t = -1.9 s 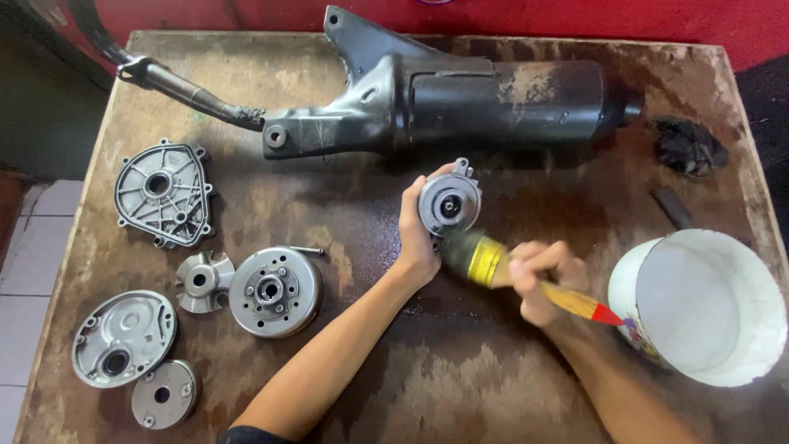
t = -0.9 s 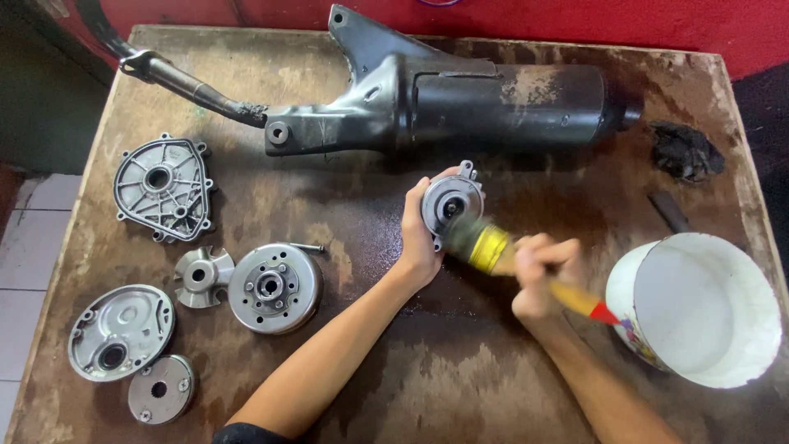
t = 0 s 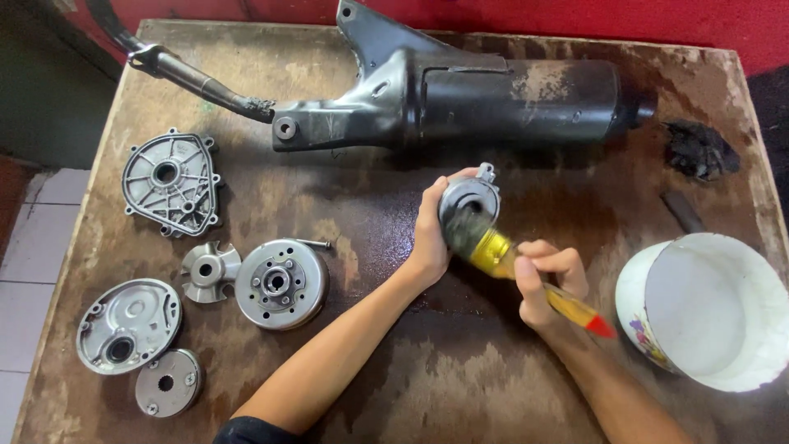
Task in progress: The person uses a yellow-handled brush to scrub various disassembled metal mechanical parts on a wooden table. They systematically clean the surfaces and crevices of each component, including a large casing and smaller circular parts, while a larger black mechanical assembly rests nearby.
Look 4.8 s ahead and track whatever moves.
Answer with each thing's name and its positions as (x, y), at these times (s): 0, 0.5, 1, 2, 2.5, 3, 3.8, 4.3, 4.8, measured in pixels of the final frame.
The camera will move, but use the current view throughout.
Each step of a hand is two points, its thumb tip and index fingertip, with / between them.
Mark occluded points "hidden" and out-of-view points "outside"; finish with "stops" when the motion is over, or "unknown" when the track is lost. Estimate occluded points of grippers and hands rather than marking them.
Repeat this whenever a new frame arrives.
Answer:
yellow-handled brush with red tip: (524, 275) (536, 263) (538, 264) (544, 254) (539, 252) (527, 259) (540, 266) stops
small round metal housing with mounting ears: (469, 208) (476, 213) (472, 210) (450, 200) (452, 200) (454, 197) (464, 204) (460, 207) (481, 215)
left hand: (442, 177)/(484, 171) (450, 184)/(487, 176) (441, 184)/(479, 171) (418, 176)/(463, 163) (420, 172)/(469, 167) (420, 170)/(465, 164) (434, 179)/(473, 168) (429, 177)/(469, 168) (457, 188)/(491, 183)
right hand: (534, 252)/(551, 252) (532, 248)/(549, 245) (531, 249)/(546, 252) (539, 247)/(553, 250) (534, 246)/(547, 247) (502, 237)/(525, 217) (510, 244)/(527, 231) (503, 248)/(517, 233) (518, 242)/(538, 228)

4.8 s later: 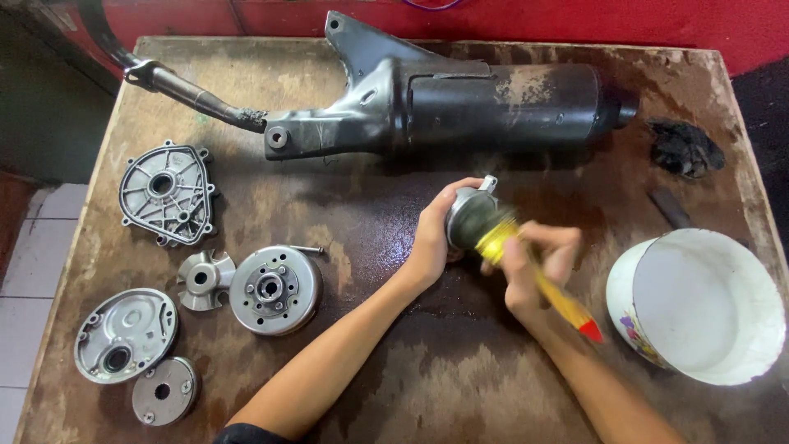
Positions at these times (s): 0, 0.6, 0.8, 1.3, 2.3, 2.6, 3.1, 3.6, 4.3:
yellow-handled brush with red tip: (524, 269) (530, 255) (526, 256) (528, 259) (541, 265) (541, 265) (532, 264) (516, 268) (517, 276)
small round metal housing with mounting ears: (471, 217) (465, 215) (462, 210) (454, 211) (451, 210) (454, 209) (465, 219) stops
left hand: (446, 190)/(480, 185) (444, 191)/(476, 183) (435, 187)/(471, 178) (427, 186)/(464, 179) (420, 184)/(462, 176) (422, 182)/(462, 174) (440, 191)/(477, 183) (427, 186)/(461, 175) (433, 188)/(469, 182)
right hand: (506, 242)/(526, 228) (511, 236)/(529, 222) (504, 237)/(522, 221) (505, 237)/(520, 224) (509, 241)/(525, 228) (510, 243)/(526, 230) (510, 238)/(523, 223) (492, 246)/(509, 229) (498, 250)/(516, 233)

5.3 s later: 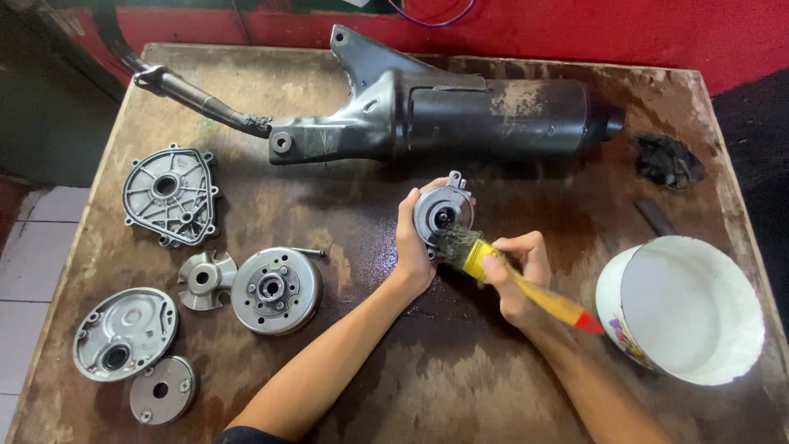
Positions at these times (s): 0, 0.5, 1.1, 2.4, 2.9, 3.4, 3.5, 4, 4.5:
yellow-handled brush with red tip: (517, 280) (515, 281) (531, 264) (508, 274) (516, 265) (524, 268) (517, 276) (511, 284) (509, 281)
small round metal housing with mounting ears: (443, 216) (439, 214) (448, 207) (460, 219) (455, 219) (457, 208) (458, 211) (456, 218) (457, 220)
left hand: (413, 188)/(454, 178) (407, 189)/(447, 179) (413, 195)/(449, 168) (427, 187)/(466, 191) (425, 188)/(462, 190) (436, 188)/(454, 185) (441, 187)/(453, 185) (437, 191)/(461, 176) (425, 188)/(463, 173)

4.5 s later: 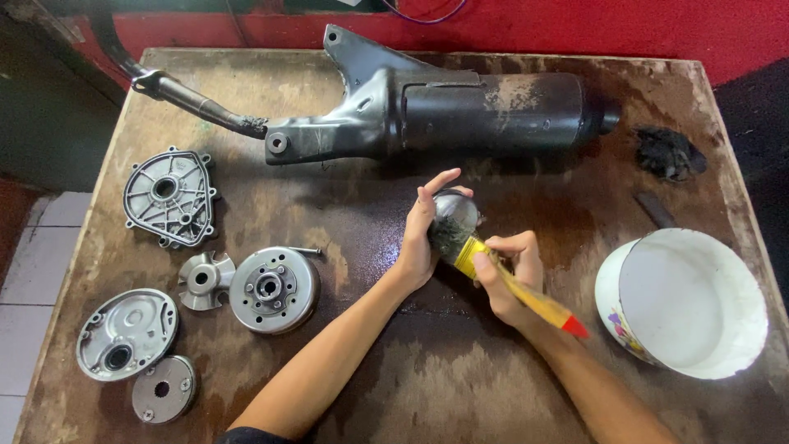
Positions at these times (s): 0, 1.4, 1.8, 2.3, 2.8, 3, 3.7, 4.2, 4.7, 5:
yellow-handled brush with red tip: (505, 280) (521, 257) (522, 264) (524, 270) (533, 264) (530, 255) (517, 267) (523, 268) (518, 266) (519, 259)
left hand: (419, 188)/(458, 172) (396, 181)/(439, 181) (399, 183)/(438, 184) (401, 184)/(440, 187) (408, 187)/(443, 189) (409, 186)/(445, 189) (408, 187)/(442, 189) (427, 189)/(449, 193) (435, 192)/(456, 194) (428, 190)/(454, 192)
right hand: (487, 252)/(503, 238) (492, 240)/(505, 231) (497, 240)/(508, 231) (500, 245)/(512, 233) (514, 242)/(526, 229) (509, 237)/(522, 224) (490, 244)/(501, 234) (500, 242)/(512, 229) (497, 241)/(509, 229) (488, 242)/(496, 227)

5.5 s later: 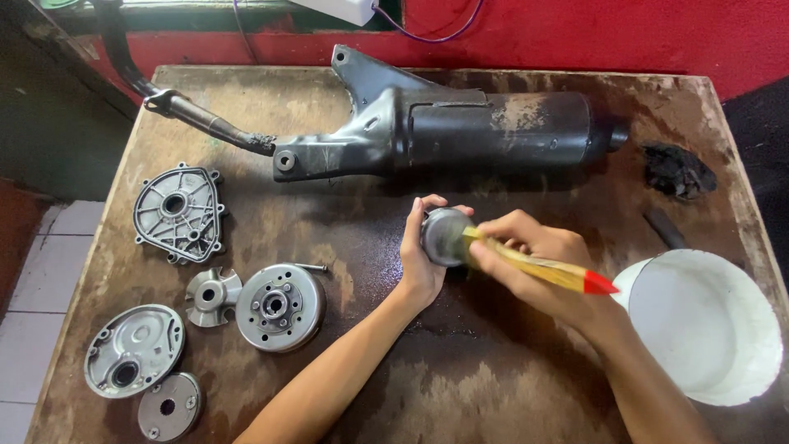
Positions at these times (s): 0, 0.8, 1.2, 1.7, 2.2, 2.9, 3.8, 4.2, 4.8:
yellow-handled brush with red tip: (523, 259) (526, 259) (524, 266) (528, 264) (528, 260) (530, 257) (524, 271) (524, 268) (526, 277)
left hand: (415, 202)/(443, 203) (419, 203)/(446, 205) (420, 201)/(447, 202) (422, 203)/(446, 204) (419, 202)/(445, 201) (419, 204)/(448, 203) (430, 208)/(459, 207) (421, 205)/(455, 207) (410, 202)/(444, 205)

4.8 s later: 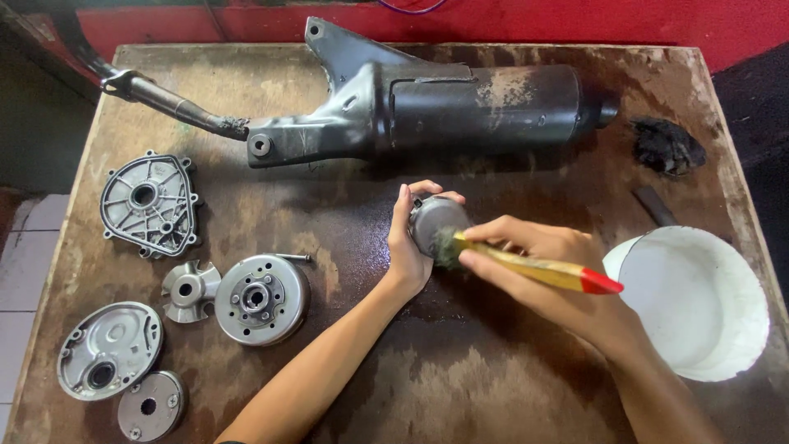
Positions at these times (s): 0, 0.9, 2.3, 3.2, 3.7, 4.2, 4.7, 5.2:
yellow-handled brush with red tip: (520, 263) (537, 254) (540, 256) (530, 252) (536, 251) (534, 248) (521, 255) (531, 255)
small round metal housing with mounting ears: (439, 226) (436, 224) (437, 226) (449, 229) (453, 231) (456, 235) (448, 226) (445, 228)
left hand: (399, 188)/(435, 190) (399, 187)/(433, 189) (397, 185)/(434, 192) (411, 191)/(450, 196) (415, 194)/(457, 197) (421, 197)/(464, 197) (406, 191)/(445, 183) (404, 191)/(442, 176)
right hand: (471, 254)/(471, 230) (489, 242)/(490, 218) (494, 247)/(497, 218) (475, 249)/(479, 219) (480, 247)/(486, 217) (483, 242)/(493, 209) (472, 253)/(478, 222) (477, 255)/(482, 227)

